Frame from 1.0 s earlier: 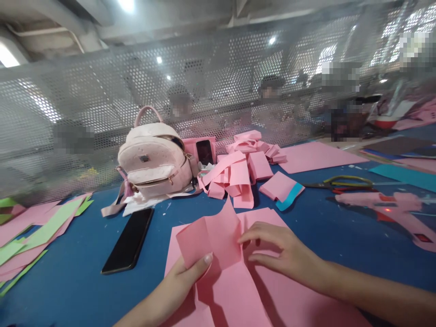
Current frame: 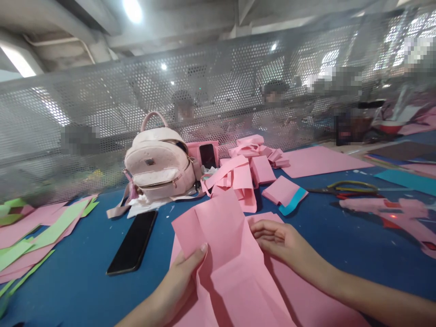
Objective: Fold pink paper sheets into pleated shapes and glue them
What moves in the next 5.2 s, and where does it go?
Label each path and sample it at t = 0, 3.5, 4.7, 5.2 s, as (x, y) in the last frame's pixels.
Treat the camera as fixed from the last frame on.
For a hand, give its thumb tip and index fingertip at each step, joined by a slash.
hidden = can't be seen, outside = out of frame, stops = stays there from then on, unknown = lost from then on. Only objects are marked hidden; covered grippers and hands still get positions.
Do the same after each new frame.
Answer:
creased pink paper sheet: (230, 268) hidden (218, 292) (221, 298)

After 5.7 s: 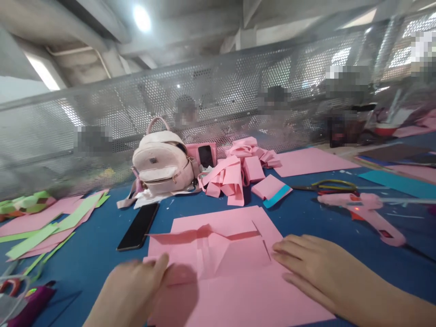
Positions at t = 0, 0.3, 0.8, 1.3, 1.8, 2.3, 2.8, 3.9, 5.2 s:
creased pink paper sheet: (208, 259) (209, 258) (199, 279) (224, 248) (223, 264) (215, 250) (216, 249) (231, 257) (225, 231)
left hand: (164, 252)/(163, 266) (215, 220)/(216, 216) (229, 248)/(214, 234) (212, 211)/(213, 204) (211, 250)/(220, 234) (212, 237)/(221, 233) (211, 236)/(221, 232) (227, 235)/(228, 237) (216, 227)/(220, 225)
right hand: (286, 260)/(273, 262) (292, 272)/(279, 277) (274, 284)/(255, 275) (228, 218)/(236, 215) (230, 242)/(220, 225) (237, 245)/(230, 253) (236, 259)/(242, 265) (244, 234)/(235, 239) (243, 225)/(236, 228)

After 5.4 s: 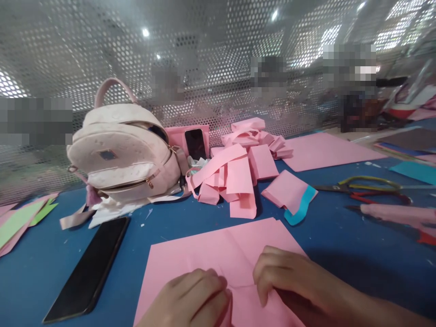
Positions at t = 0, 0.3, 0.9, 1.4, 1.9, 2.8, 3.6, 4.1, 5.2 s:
creased pink paper sheet: (244, 311) (243, 312) (248, 317) (251, 317) (249, 315) (248, 316) (249, 318) outside outside
left hand: (226, 307)/(230, 288) (225, 326)/(229, 279) (226, 322)/(233, 284) (226, 314)/(235, 289) (231, 312)/(236, 287) (226, 302)/(233, 290) (225, 301)/(236, 290) (221, 311)/(235, 308) (218, 319)/(232, 311)
right hand: (277, 292)/(266, 309) (277, 296)/(263, 312) (271, 294)/(244, 306) (268, 291)/(244, 307) (271, 284)/(250, 304) (271, 284)/(251, 304) (273, 287)/(250, 305) (265, 286)/(242, 310) (252, 301)/(233, 319)

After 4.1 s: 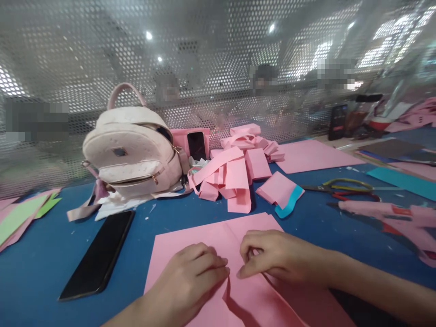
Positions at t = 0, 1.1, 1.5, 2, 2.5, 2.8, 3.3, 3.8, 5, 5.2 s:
creased pink paper sheet: (244, 300) (237, 309) (236, 306) (237, 307) (240, 310) (241, 312) (242, 310) (277, 319) (291, 303) (296, 307)
left hand: (222, 277)/(233, 274) (219, 281)/(231, 276) (220, 282)/(229, 279) (220, 283)/(229, 278) (220, 285)/(232, 281) (220, 283)/(230, 279) (219, 284)/(229, 281) outside (266, 323)/(285, 317) (268, 317)/(284, 309)
right hand: (257, 261)/(238, 278) (246, 269)/(231, 283) (246, 268)/(232, 283) (244, 270)/(229, 283) (260, 268)/(252, 291) (258, 280)/(265, 295) (263, 285)/(275, 295) (278, 271)/(268, 313) (276, 260)/(264, 273) (284, 288)/(267, 288)

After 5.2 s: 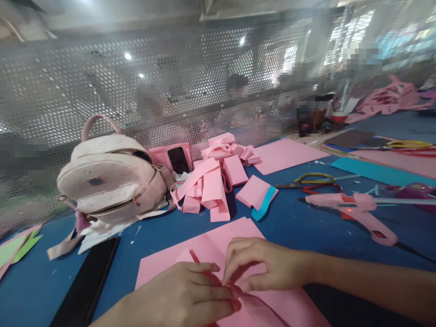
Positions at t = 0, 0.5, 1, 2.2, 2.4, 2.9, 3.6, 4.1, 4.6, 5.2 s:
creased pink paper sheet: (249, 306) (250, 312) (255, 304) (257, 293) (254, 292) (262, 293) (264, 294) (256, 292) (250, 289) (239, 285)
left hand: (223, 321)/(241, 310) (230, 326)/(249, 315) (231, 324)/(251, 317) (228, 309)/(243, 297) (225, 308)/(236, 296) (237, 310)/(257, 303) (244, 304)/(258, 293) (232, 309)/(241, 294) (219, 295)/(231, 282) (216, 287)/(224, 268)
right hand: (239, 291)/(227, 294) (243, 271)/(238, 294) (245, 261)/(244, 284) (239, 258)/(247, 273) (240, 256)/(247, 273) (242, 257)/(248, 272) (241, 258)/(243, 267) (232, 259)/(242, 272) (231, 258)/(238, 274) (230, 253)/(234, 270)

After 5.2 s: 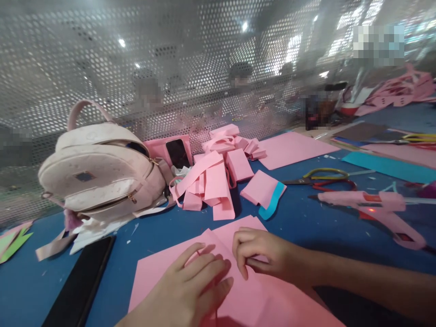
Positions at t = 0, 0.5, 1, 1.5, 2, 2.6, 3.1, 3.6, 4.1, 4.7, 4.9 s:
creased pink paper sheet: (252, 302) (249, 300) (262, 301) (273, 298) (272, 293) (263, 294) (255, 300) (256, 317) outside outside outside
left hand: (225, 305)/(233, 279) (222, 298)/(231, 284) (239, 298)/(254, 287) (251, 302)/(271, 282) (254, 296)/(270, 276) (232, 280)/(239, 280) (208, 274)/(222, 275) (193, 254)/(210, 254) (228, 307)/(222, 309) outside outside
right hand: (240, 261)/(245, 282) (240, 264)/(247, 280) (242, 260)/(243, 277) (243, 254)/(239, 264) (245, 250)/(242, 261) (247, 252)/(241, 262) (247, 266)/(240, 279) (252, 266)/(247, 275) (255, 295)/(239, 285) (261, 305)/(243, 275) (268, 317)/(246, 279)

